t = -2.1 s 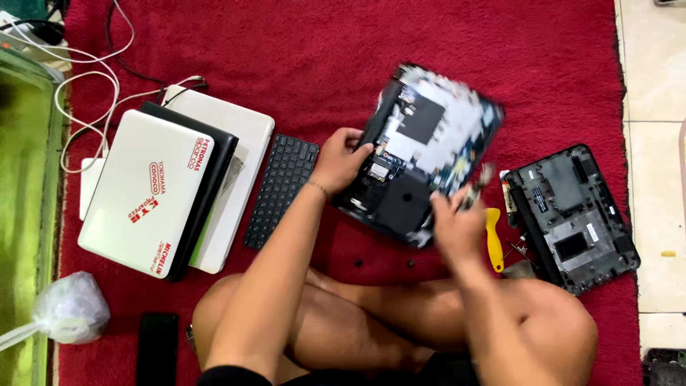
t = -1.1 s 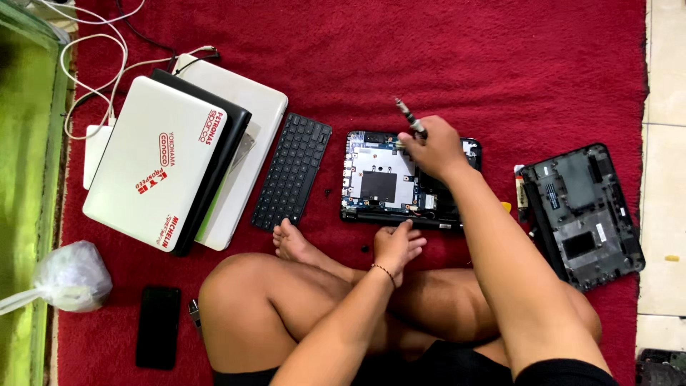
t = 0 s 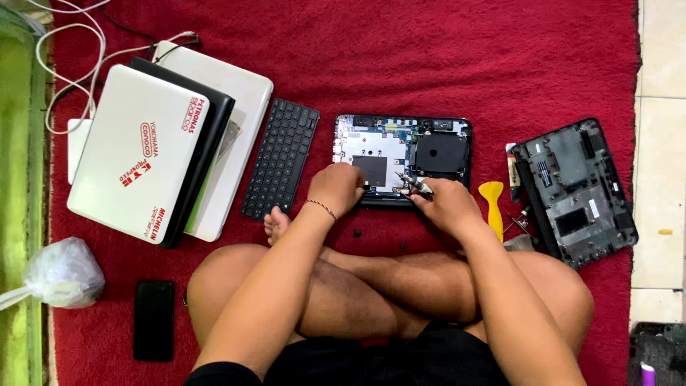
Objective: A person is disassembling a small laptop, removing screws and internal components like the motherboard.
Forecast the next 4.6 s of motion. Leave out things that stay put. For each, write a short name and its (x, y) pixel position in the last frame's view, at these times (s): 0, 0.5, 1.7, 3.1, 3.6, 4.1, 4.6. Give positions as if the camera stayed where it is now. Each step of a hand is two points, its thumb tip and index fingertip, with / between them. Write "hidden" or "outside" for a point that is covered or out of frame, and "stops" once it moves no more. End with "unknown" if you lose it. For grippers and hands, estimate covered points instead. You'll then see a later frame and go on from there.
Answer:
black and silver screwdriver: (417, 186) (416, 192) (413, 195) (439, 175) (464, 168) (449, 165) (429, 172)
long black laptop battery: (386, 202) (386, 202) (386, 202) (398, 206) (400, 229) (392, 222) (392, 222)
left hand: (355, 192)/(357, 192) (394, 205)/(396, 195) (389, 203)/(390, 195) (386, 206)/(394, 196) (373, 237)/(374, 227) (365, 203)/(366, 198) (355, 192)/(358, 186)
right hand: (415, 198)/(416, 195) (416, 202)/(413, 198) (413, 205)/(412, 198) (427, 185)/(426, 187) (449, 176)/(450, 171) (446, 180)/(449, 162) (433, 183)/(440, 171)

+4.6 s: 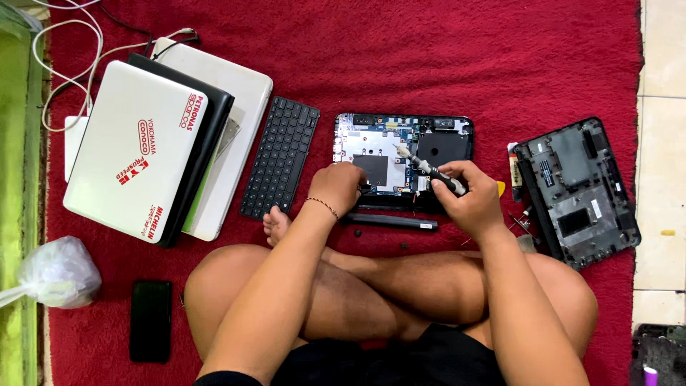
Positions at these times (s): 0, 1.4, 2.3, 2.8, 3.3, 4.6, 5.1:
black and silver screwdriver: (431, 172) (391, 181) (389, 184) (371, 183) hidden hidden hidden
left hand: (355, 191)/(359, 185) (368, 221)/(364, 194) (372, 231)/(364, 197) (374, 232)/(363, 199) (334, 192)/(335, 193) (342, 182)/(344, 181) (342, 182)/(349, 183)
right hand: (434, 182)/(442, 170) (393, 183)/(401, 178) (390, 184)/(398, 182) (364, 179)/(372, 179) (375, 181)/(363, 185) (364, 183)/(355, 154) (370, 182)/(360, 156)

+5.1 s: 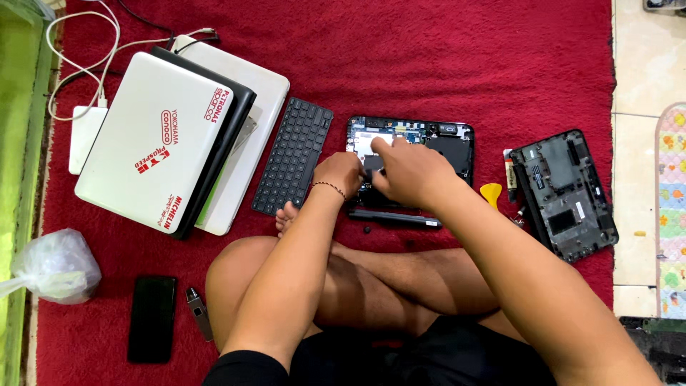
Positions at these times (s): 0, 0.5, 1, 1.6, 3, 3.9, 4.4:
black and silver screwdriver: hidden (382, 174) (400, 166) (420, 173) (411, 175) (404, 175) (399, 175)
left hand: (354, 178)/(359, 180) (361, 175)/(368, 175) (366, 177)/(368, 177) (373, 180)/(374, 177) (328, 171)/(321, 175) (334, 173)/(332, 174) (367, 171)/(368, 171)
right hand: (386, 175)/(376, 151) (388, 178)/(380, 156) (401, 165)/(408, 163) (420, 173)/(428, 169) (413, 173)/(422, 170) (402, 179)/(392, 177) (407, 174)/(402, 160)

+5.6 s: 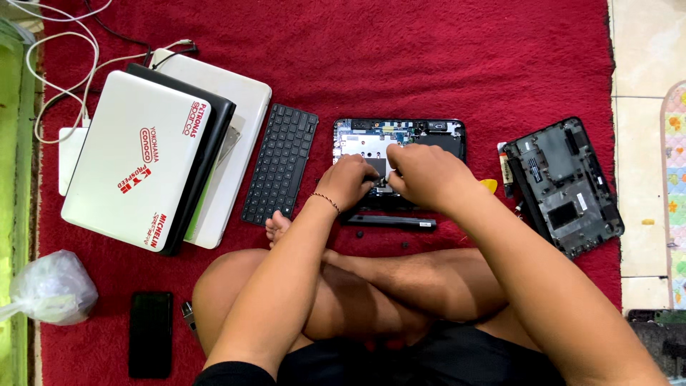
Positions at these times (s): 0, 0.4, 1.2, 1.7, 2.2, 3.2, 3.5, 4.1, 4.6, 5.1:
black and silver screwdriver: (389, 177) (406, 162) (414, 150) (426, 132) (424, 131) (380, 145) (383, 141) (378, 141) (377, 141) (363, 150)
left hand: (371, 182)/(374, 178) (355, 175)/(353, 175) (313, 181)/(308, 178) (319, 186)/(313, 181) (345, 170)/(342, 152) (342, 177)/(345, 148) (347, 176)/(347, 143) stops
right hand: (395, 174)/(398, 169) (410, 161)/(416, 156) (414, 152)/(424, 144) (426, 134)/(438, 127) (423, 133)/(433, 126) (379, 144)/(389, 137) (387, 141)/(395, 134) (378, 142)/(386, 135) (376, 141)/(385, 134) (373, 143)/(376, 140)

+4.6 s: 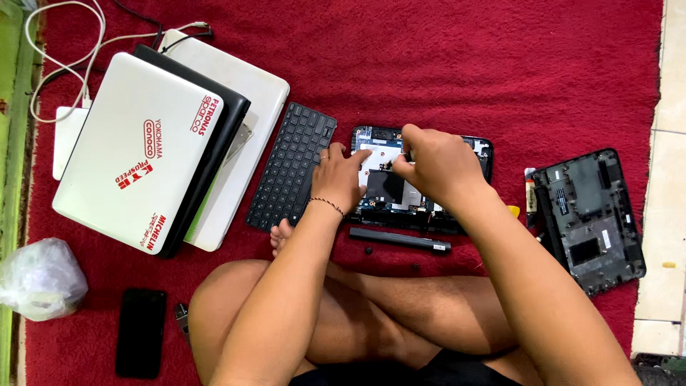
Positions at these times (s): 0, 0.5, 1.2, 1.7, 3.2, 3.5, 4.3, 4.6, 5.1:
black and silver screwdriver: (401, 158) (385, 164) hidden hidden (395, 162) (404, 155) (406, 157) (418, 156) (430, 153)
left hand: (364, 188)/(367, 154) (364, 187)/(367, 153) (368, 185)/(375, 158) (367, 185)/(372, 164) (367, 174)/(374, 156) (369, 174)/(375, 158) (373, 173)/(376, 168) (336, 170)/(339, 171) (326, 193)/(326, 195)
right hand: (400, 157)/(411, 151) (396, 158)/(399, 155) (388, 149)/(389, 137) (388, 167)/(380, 167) (400, 164)/(404, 150) (408, 155)/(413, 147) (407, 160)/(416, 152) (421, 161)/(430, 150) (436, 154)/(439, 143)

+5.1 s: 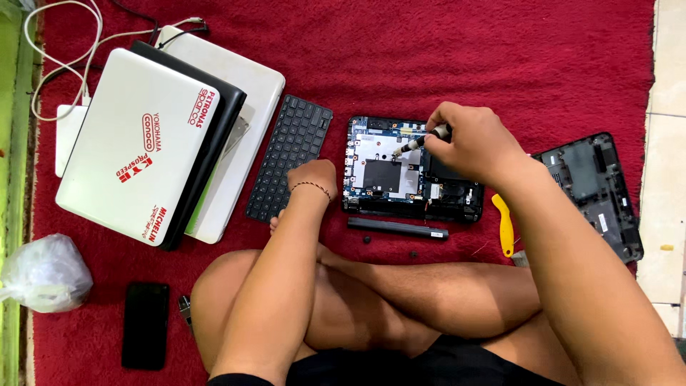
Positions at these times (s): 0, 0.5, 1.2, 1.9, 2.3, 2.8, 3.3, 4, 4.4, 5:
black and silver screwdriver: (423, 139) (419, 144) (410, 150) (405, 155) (403, 152) (408, 149) (407, 151) (407, 148) (413, 146) (422, 140)
left hand: (323, 184)/(323, 186) (353, 170)/(362, 164) (372, 186)/(387, 163) (375, 187)/(381, 158) (372, 186)/(380, 158) (375, 186)/(380, 158) (379, 184)/(381, 156) (376, 182)/(381, 156) (379, 172)/(380, 153) (371, 154)/(370, 154)
right hand: (430, 140)/(433, 130) (417, 141)/(426, 135) (414, 145)/(420, 140) (416, 150)/(424, 149) (407, 152)/(425, 140) (413, 154)/(404, 125) (415, 157)/(401, 129) (411, 146)/(416, 135) (413, 143)/(420, 141) (427, 143)/(429, 137)

